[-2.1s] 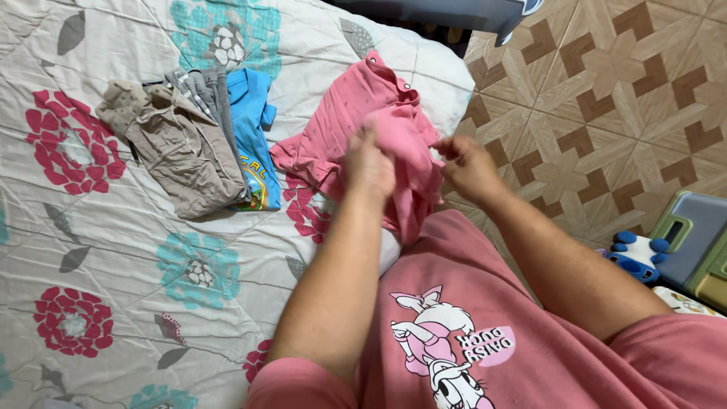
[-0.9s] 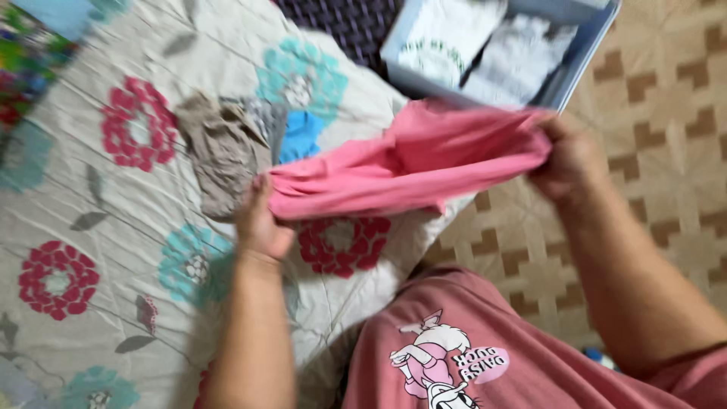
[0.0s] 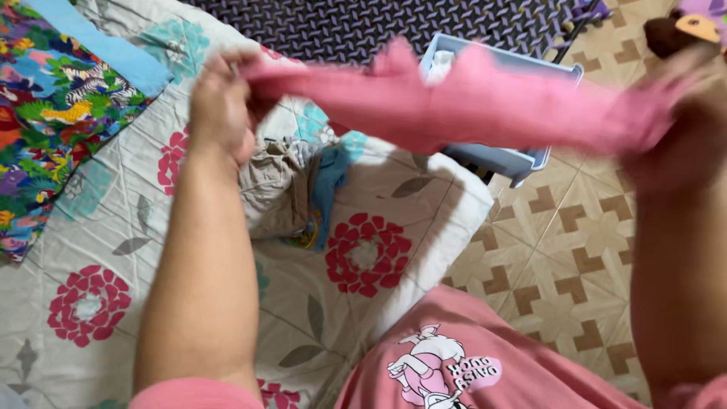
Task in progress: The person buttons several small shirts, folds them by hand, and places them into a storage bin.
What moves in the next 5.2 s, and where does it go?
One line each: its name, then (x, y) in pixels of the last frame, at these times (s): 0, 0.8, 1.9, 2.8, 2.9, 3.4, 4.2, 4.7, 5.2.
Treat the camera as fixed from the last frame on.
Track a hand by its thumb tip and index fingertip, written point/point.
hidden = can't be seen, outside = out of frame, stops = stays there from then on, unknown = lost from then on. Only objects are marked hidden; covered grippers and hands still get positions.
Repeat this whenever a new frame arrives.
pink button-up shirt: (454, 105) (378, 239) (379, 226) (386, 233) (382, 231) (328, 178) (376, 223) (378, 223) (375, 205)
left hand: (249, 87)/(250, 55) (333, 301)/(333, 290) (347, 310)/(341, 313) (329, 289)/(312, 306) (321, 289)/(320, 298) (213, 265)/(231, 272) (337, 328)/(334, 336) (339, 336)/(331, 346) (394, 205)/(387, 180)
right hand: (620, 119)/(612, 107) (420, 275)/(420, 273) (389, 266)/(387, 258) (410, 170)/(414, 152) (412, 171)/(418, 161) (416, 70)/(420, 78) (441, 202)/(447, 191) (446, 197)/(447, 185) (409, 175)/(399, 171)

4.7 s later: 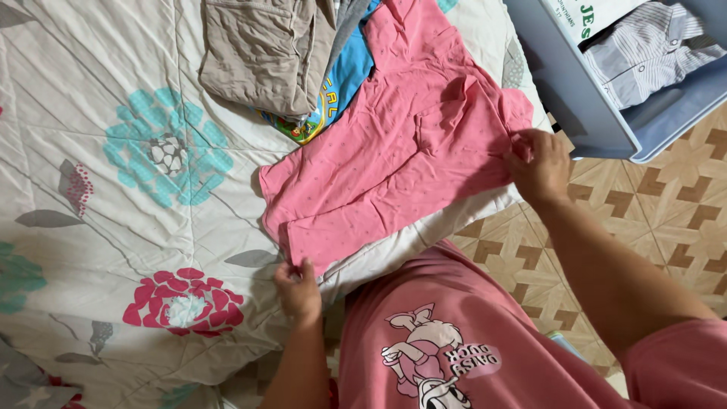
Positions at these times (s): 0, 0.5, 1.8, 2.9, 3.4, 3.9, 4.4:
pink button-up shirt: (403, 145) (414, 118) (405, 137) (429, 193) (494, 172) (460, 159) (674, 109)
left hand: (305, 261)/(292, 267) (440, 134)/(451, 95) (270, 185)/(251, 182) (310, 265)/(297, 256) (392, 199)/(414, 201) (400, 188)/(385, 179) (660, 219)/(662, 216)
right hand: (511, 151)/(522, 136) (480, 99)/(468, 85) (468, 26)/(468, 5) (409, 221)/(390, 201) (471, 197)/(459, 187) (496, 144)/(509, 122) (656, 129)/(624, 110)

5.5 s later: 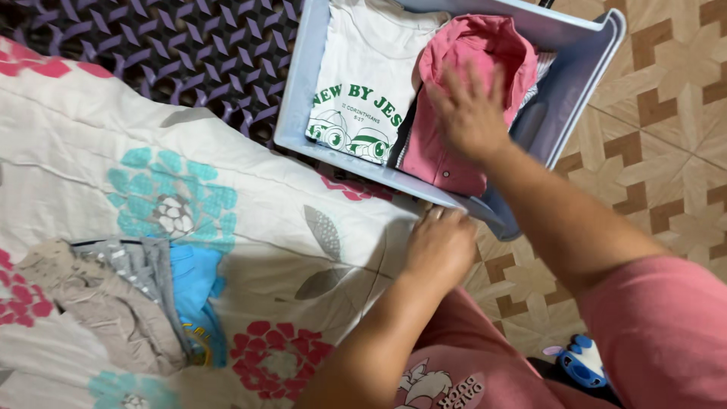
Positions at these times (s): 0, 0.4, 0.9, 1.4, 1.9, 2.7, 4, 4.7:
pink button-up shirt: (468, 102) (475, 109) (428, 142) (448, 142) stops
beige dotted button-up shirt: (102, 312) (102, 312) (102, 312) (84, 310) (184, 376) outside outside outside
left hand: (473, 235)/(471, 230) (473, 207)/(468, 182) (389, 204)/(397, 186) (129, 358)/(101, 368) outside outside outside outside
right hand: (442, 120)/(434, 81) (444, 132)/(470, 71) (415, 126)/(418, 91) (248, 327)/(239, 320) (180, 404)/(169, 398) outside outside outside

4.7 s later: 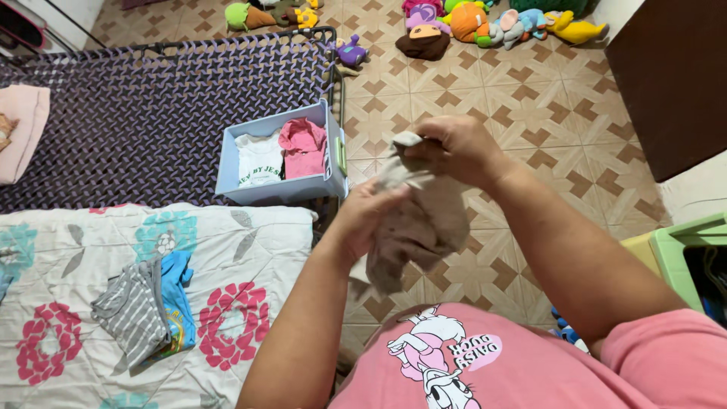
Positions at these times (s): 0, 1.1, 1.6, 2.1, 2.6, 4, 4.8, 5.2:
beige dotted button-up shirt: (411, 216) (404, 221) (405, 198) (382, 195) (383, 218) (254, 298) (90, 390) (183, 308)
left hand: (407, 191)/(414, 185) (376, 227)/(363, 201) (322, 208)/(330, 211) (408, 157)/(431, 175) (339, 181)/(354, 182) (253, 285)/(221, 270) outside/(108, 379) (165, 270)/(159, 266)
right hand: (417, 153)/(410, 138) (461, 153)/(440, 152) (504, 117)/(515, 104) (406, 171)/(387, 173) (424, 175)/(403, 180) (251, 270)/(222, 256) (200, 332)/(182, 307) (199, 242)/(217, 213)

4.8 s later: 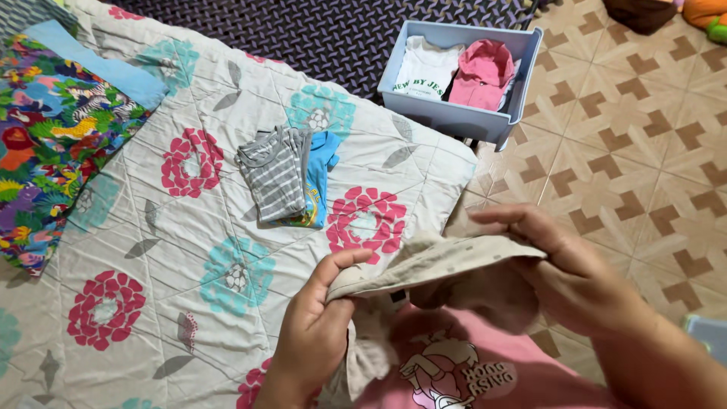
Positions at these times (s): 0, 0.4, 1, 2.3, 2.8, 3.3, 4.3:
beige dotted button-up shirt: (437, 284) (384, 199) (391, 206) (392, 192) (386, 189) (389, 188) (388, 180)
left hand: (346, 302)/(367, 255) (361, 146)/(339, 137) (386, 245)/(363, 237) (386, 169)/(385, 164) (393, 184)/(391, 176) (397, 181)/(394, 180) (402, 171)/(398, 171)
right hand: (505, 256)/(479, 217) (415, 131)/(433, 104) (424, 217)/(421, 213) (408, 166)/(412, 163) (406, 176)/(409, 168) (408, 172)/(411, 170) (407, 165)/(410, 158)

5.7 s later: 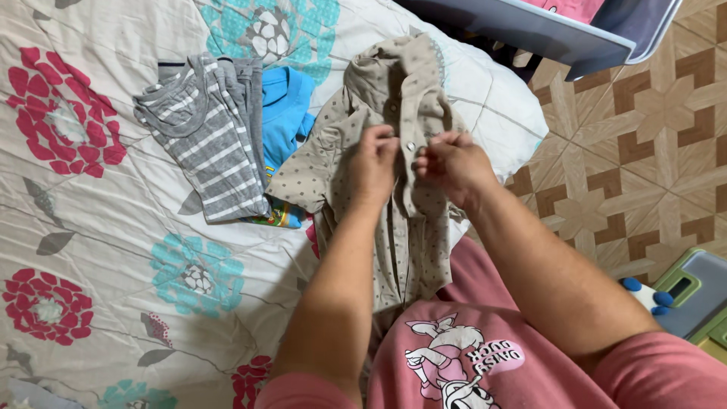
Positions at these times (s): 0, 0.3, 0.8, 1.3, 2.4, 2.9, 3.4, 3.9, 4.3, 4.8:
beige dotted button-up shirt: (389, 170) (385, 168) (388, 170) (389, 166) (386, 168) (384, 168) (383, 165) (384, 164) (392, 161) (384, 152)
left hand: (393, 141)/(386, 131) (387, 190)/(388, 181) (413, 194)/(409, 184) (413, 185)/(406, 189) (416, 190)/(416, 189) (415, 190)/(413, 189) (419, 183)/(417, 187) (416, 182)/(410, 181) (404, 175)/(406, 168) (414, 234)/(405, 221)
right hand: (437, 143)/(439, 142) (403, 179)/(419, 173) (428, 190)/(429, 180) (429, 184)/(437, 170) (428, 185)/(437, 173) (428, 184)/(435, 176) (423, 191)/(436, 183) (424, 188)/(437, 185) (441, 178)/(446, 176) (428, 198)/(436, 194)

